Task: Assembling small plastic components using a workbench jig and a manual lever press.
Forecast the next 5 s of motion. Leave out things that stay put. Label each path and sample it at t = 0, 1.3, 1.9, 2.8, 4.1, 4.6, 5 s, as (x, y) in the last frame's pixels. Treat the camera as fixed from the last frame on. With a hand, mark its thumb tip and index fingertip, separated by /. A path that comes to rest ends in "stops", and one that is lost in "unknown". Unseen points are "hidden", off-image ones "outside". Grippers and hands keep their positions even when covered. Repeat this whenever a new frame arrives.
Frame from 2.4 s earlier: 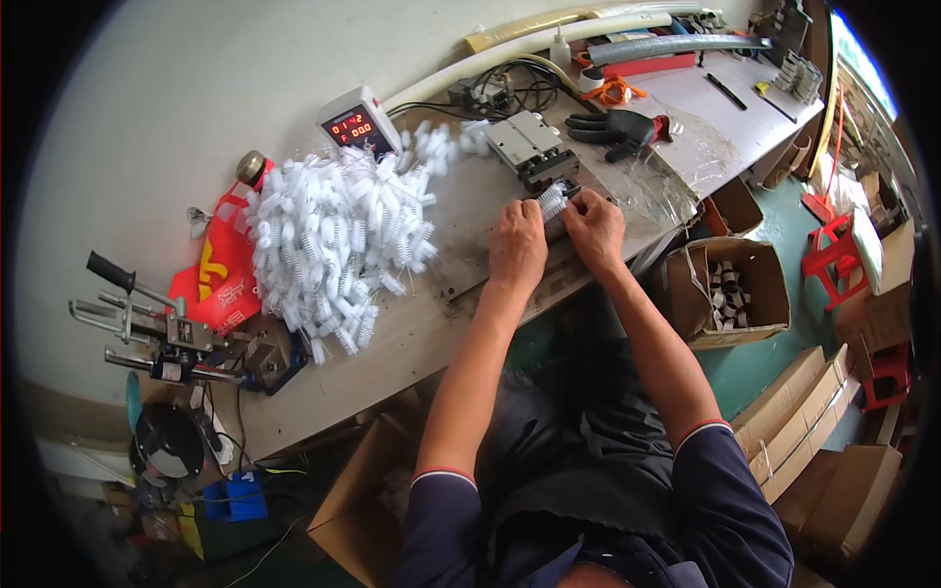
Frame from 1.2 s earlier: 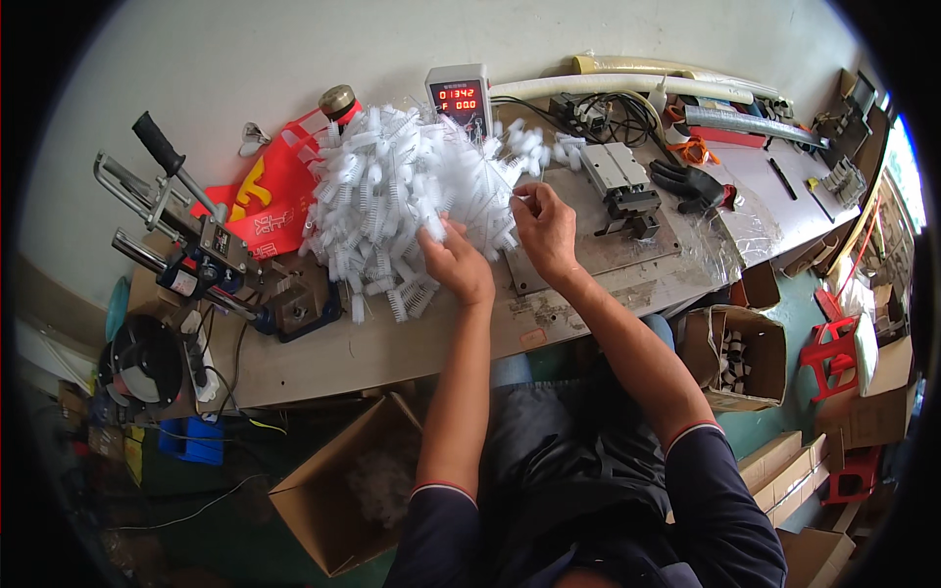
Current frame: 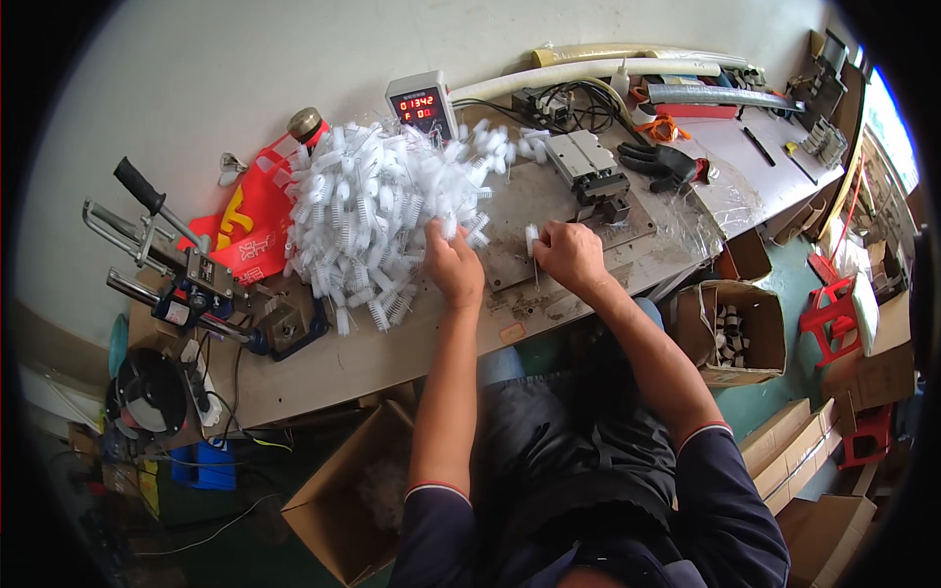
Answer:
bunch of small white brushes: (447, 222) (463, 224) (470, 223) (577, 208) (403, 235) (410, 233) (426, 225)
small white wire-stem brush: (531, 238) (605, 215) (605, 215) hidden hidden hidden hidden
small white wire-stem brush: hidden hidden hidden hidden hidden (544, 190) (537, 226)
left hand: (450, 223)/(449, 218) (465, 228)/(465, 220) (472, 226)/(471, 221) (565, 224)/(559, 214) (423, 236)/(422, 232) (430, 236)/(428, 231) (447, 232)/(442, 226)
right hand: (537, 243)/(550, 245) (612, 233)/(617, 235) (616, 229)/(619, 233) (606, 223)/(610, 230) (468, 224)/(485, 228) (533, 195)/(535, 203) (552, 246)/(558, 234)

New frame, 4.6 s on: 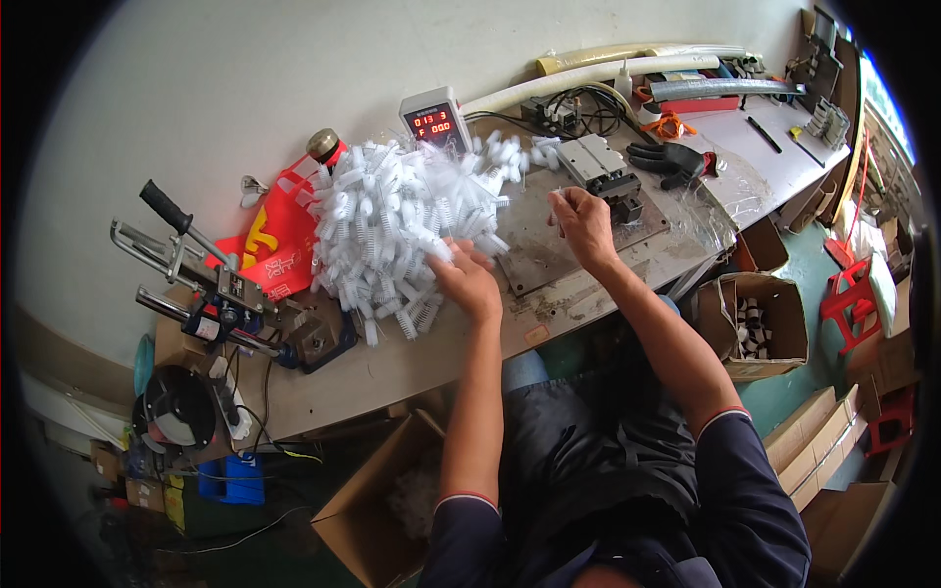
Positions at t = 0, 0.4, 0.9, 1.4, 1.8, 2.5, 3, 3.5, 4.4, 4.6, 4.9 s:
bunch of small white brushes: (432, 244) (448, 236) (452, 235) (473, 236) (477, 236) (532, 225) (611, 219) (584, 211) (555, 234) (556, 234) (543, 230)
small white wire-stem brush: (559, 196) (555, 231) (612, 232) (618, 217) (617, 215) hidden hidden hidden hidden hidden hidden
left hand: (452, 246)/(450, 242) (468, 242)/(464, 236) (474, 245)/(465, 237) (483, 246)/(484, 237) (486, 247)/(483, 234) (523, 245)/(519, 228) (589, 232)/(592, 218) (569, 234)/(567, 228) (529, 249)/(535, 238) (530, 250)/(537, 241) (540, 244)/(544, 239)
right hand: (549, 201)/(552, 209) (570, 249)/(575, 238) (624, 251)/(630, 253) (629, 234)/(635, 239) (628, 232)/(634, 236) (621, 222)/(628, 230) (619, 225)/(624, 232) (620, 224)/(626, 230) (577, 234)/(575, 217) stops

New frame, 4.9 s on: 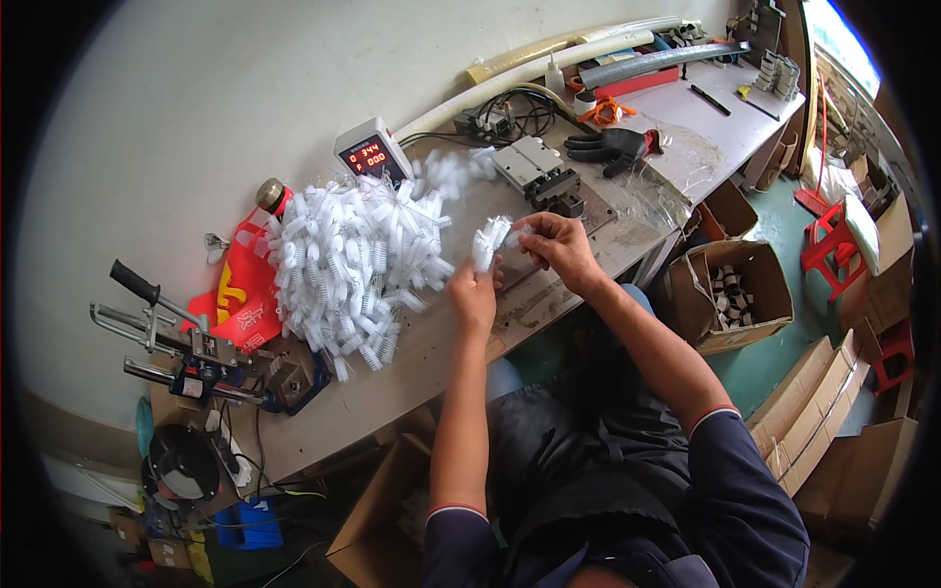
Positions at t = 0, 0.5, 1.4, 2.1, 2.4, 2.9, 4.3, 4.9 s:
bunch of small white brushes: (488, 243) (454, 247) (387, 409) (383, 516) (394, 510) (399, 516) hidden hidden
small white wire-stem brush: (516, 237) (525, 244) (521, 251) (525, 241) (526, 238) (531, 236) (435, 394) (372, 407)
left hand: (487, 258)/(491, 252) (476, 255)/(478, 243) (417, 404)/(419, 387) (400, 515)/(407, 488) (404, 515)/(397, 502) (411, 540)/(381, 520) (411, 452)/(402, 436) (372, 417)/(382, 408)
right hand: (521, 237)/(515, 229) (531, 241)/(526, 238) (528, 254)/(520, 243) (532, 241)/(522, 229) (531, 240)/(521, 228) (535, 238)/(526, 226) (447, 389)/(432, 384) (402, 390)/(378, 371)

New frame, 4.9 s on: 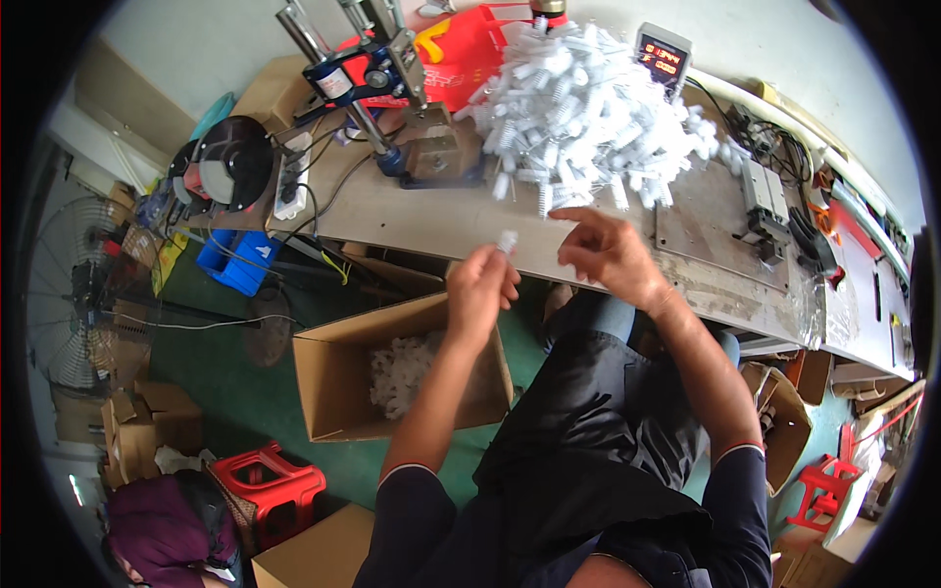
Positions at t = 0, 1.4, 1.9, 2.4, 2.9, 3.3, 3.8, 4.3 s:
small white wire-stem brush: (506, 243) (444, 139) (443, 144) (439, 142) (441, 141) (453, 143) (446, 158) (412, 358)
press lever with black grip: hidden hidden (490, 31) (501, 57) (505, 58) (502, 66) (509, 34) outside
left hand: (500, 252)/(513, 252) (444, 145)/(451, 147) (443, 147)/(450, 147) (440, 146)/(446, 144) (443, 141)/(452, 142) (451, 144)/(456, 151) (441, 168)/(453, 176) (408, 357)/(398, 351)
right hand: (566, 254)/(554, 219) outside (510, 39)/(529, 42) (493, 71)/(519, 71) (527, 82)/(526, 74) (527, 88)/(518, 71) (560, 49)/(548, 19) (570, 30)/outside

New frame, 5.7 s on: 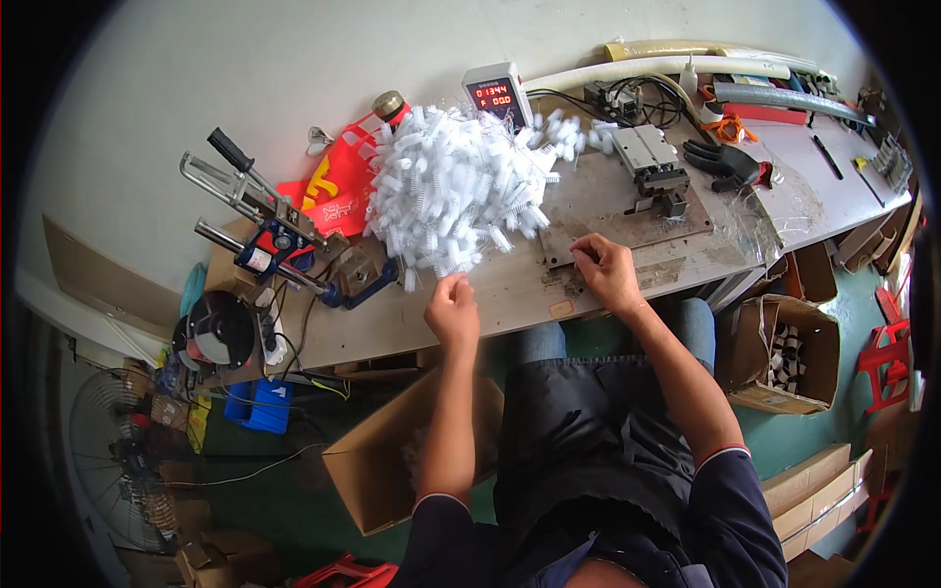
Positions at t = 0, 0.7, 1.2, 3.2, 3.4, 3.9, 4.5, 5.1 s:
small white wire-stem brush: hidden (589, 231) (662, 218) (645, 201) (648, 213) (649, 218) (642, 219) (643, 228)
left hand: (464, 281)/(459, 274) (588, 271)/(590, 268) (583, 201)/(585, 198) (614, 216)/(614, 213) (615, 214)/(615, 210) (618, 220)/(622, 217) (613, 221)/(615, 218) (631, 235)/(640, 221)
right hand: (576, 255)/(574, 249) (593, 254)/(590, 261) (668, 236)/(672, 243) (672, 213)/(674, 217) (666, 218)/(665, 209) (661, 217)/(658, 213) (658, 215)/(654, 213) (649, 228)/(646, 228)

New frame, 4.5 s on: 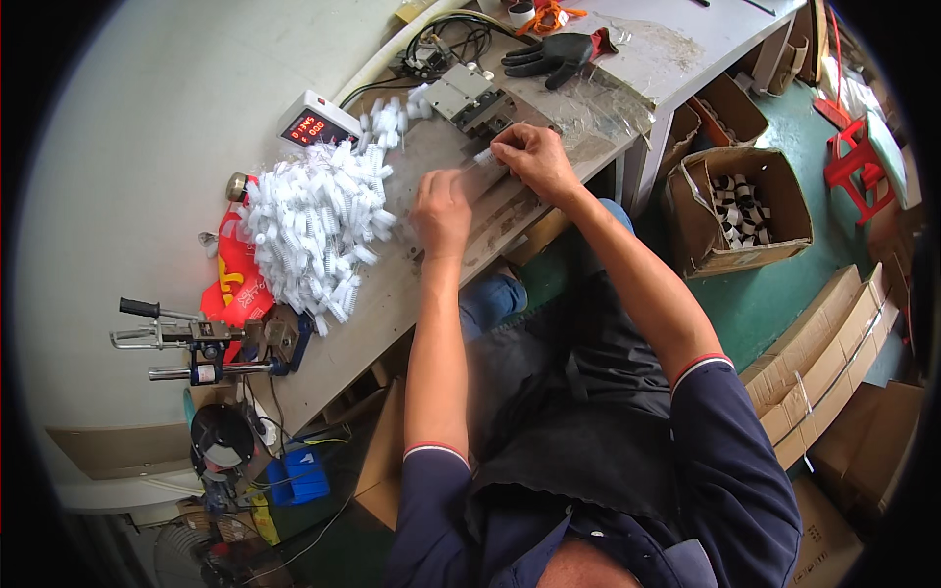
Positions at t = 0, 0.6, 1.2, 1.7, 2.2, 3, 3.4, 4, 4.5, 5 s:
small white wire-stem brush: (484, 159) (488, 168) hidden hidden (484, 235) (465, 219) (422, 191) (429, 186) (434, 186) hidden
small white wire-stem brush: hidden hidden hidden hidden (454, 174) (493, 165) (509, 141) (506, 134) (508, 127) (496, 154)
left hand: (456, 177)/(456, 174) (481, 180)/(480, 163) (364, 272)/(355, 259) (392, 239)/(379, 219) (468, 220)/(467, 189) (455, 204)/(458, 181) (420, 187)/(417, 170) (424, 184)/(420, 169) (427, 183)/(424, 169) (477, 164)/(475, 149)
right hand: (495, 147)/(495, 145) (493, 164)/(493, 165) (491, 150)/(495, 152) (493, 164)/(496, 167) (468, 174)/(468, 190) (506, 173)/(508, 171) (523, 151)/(524, 143) (518, 139)/(521, 134) (511, 134)/(520, 130) (507, 138)/(516, 134)

